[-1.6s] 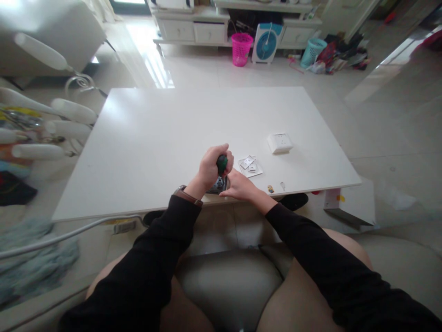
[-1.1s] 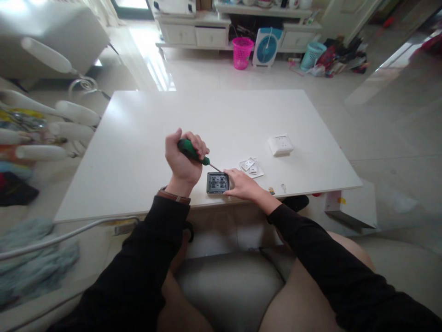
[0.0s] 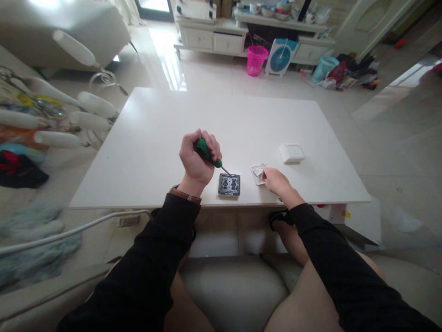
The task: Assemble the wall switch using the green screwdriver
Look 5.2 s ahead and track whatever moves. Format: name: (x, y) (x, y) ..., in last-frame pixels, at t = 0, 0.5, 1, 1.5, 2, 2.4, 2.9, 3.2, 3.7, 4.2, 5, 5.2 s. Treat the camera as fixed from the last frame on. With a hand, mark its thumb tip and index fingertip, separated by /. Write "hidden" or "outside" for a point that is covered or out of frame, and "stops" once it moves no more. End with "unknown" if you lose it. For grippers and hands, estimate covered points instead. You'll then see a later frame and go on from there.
green-handled screwdriver: (209, 156) (207, 157) (205, 156) (206, 157) (207, 157) (206, 155) (206, 156) (204, 155) (206, 157) (214, 160) (217, 160) (218, 161)
small metal screw: (262, 175) (245, 176) (239, 175) (238, 176) (237, 177) (233, 178) hidden hidden hidden hidden hidden hidden
left hand: (194, 113)/(205, 149) (191, 114)/(200, 148) (186, 114)/(196, 148) (188, 115)/(197, 147) (187, 117)/(197, 147) (189, 114)/(199, 147) (190, 112)/(200, 147) (189, 113)/(198, 148) (192, 113)/(202, 151) (210, 123)/(213, 156) (213, 125)/(216, 157) (216, 127)/(218, 158)
right hand: (267, 179)/(262, 178) (245, 172)/(249, 172) (237, 178)/(240, 174) (238, 179)/(241, 173) (235, 183)/(239, 175) (235, 184)/(238, 175) (226, 199)/(228, 172) (226, 196)/(226, 174) (231, 191)/(229, 169) stops

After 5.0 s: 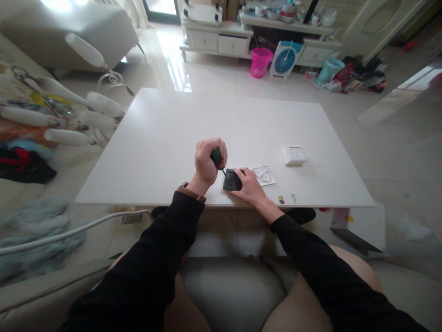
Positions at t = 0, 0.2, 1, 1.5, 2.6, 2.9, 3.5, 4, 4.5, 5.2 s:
green-handled screwdriver: (218, 160) (219, 161) (224, 163) (227, 164) (226, 160) (207, 181) stops
dark square switch base: (233, 181) (232, 181) (231, 182) (230, 184) (232, 185) (232, 187) (231, 192) stops
left hand: (214, 126)/(217, 157) (218, 128)/(219, 158) (233, 143)/(229, 166) (238, 147)/(231, 168) (234, 166)/(231, 169) (222, 184)/(224, 184) (221, 187)/(221, 187) (222, 188)/(222, 184) (224, 189)/(221, 186) (221, 186)/(221, 187)
right hand: (231, 191)/(231, 169) (231, 191)/(231, 169) (230, 193)/(230, 171) (229, 195)/(228, 173) (230, 197)/(229, 176) (229, 200)/(228, 178) (229, 203)/(226, 181) stops

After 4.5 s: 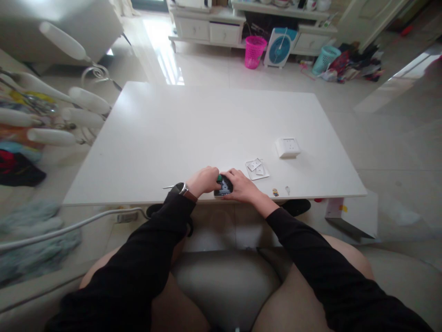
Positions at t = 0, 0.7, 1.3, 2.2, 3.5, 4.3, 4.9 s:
green-handled screwdriver: (202, 182) (202, 180) (201, 160) (208, 160) (205, 154) (202, 181) (201, 180)
left hand: (217, 184)/(215, 181) (215, 182)/(215, 182) (209, 123)/(203, 149) (212, 125)/(209, 151) (226, 143)/(217, 156) (215, 181)/(217, 182) (214, 181)/(216, 180)

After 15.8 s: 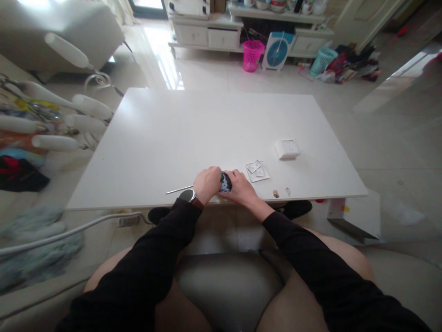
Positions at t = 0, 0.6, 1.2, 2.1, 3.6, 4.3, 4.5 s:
green-handled screwdriver: (204, 184) (201, 182) (200, 164) (205, 163) (208, 164) stops
left hand: (216, 180)/(217, 178) (212, 180)/(215, 179) (213, 137)/(203, 156) (211, 136)/(205, 156) (216, 140)/(211, 159) (211, 128)/(206, 155) (209, 129)/(206, 155)
right hand: (219, 192)/(223, 174) (219, 196)/(221, 175) (221, 198)/(219, 175) (221, 198)/(219, 175) (221, 198)/(219, 175) (219, 198)/(220, 172) (216, 182)/(217, 170)

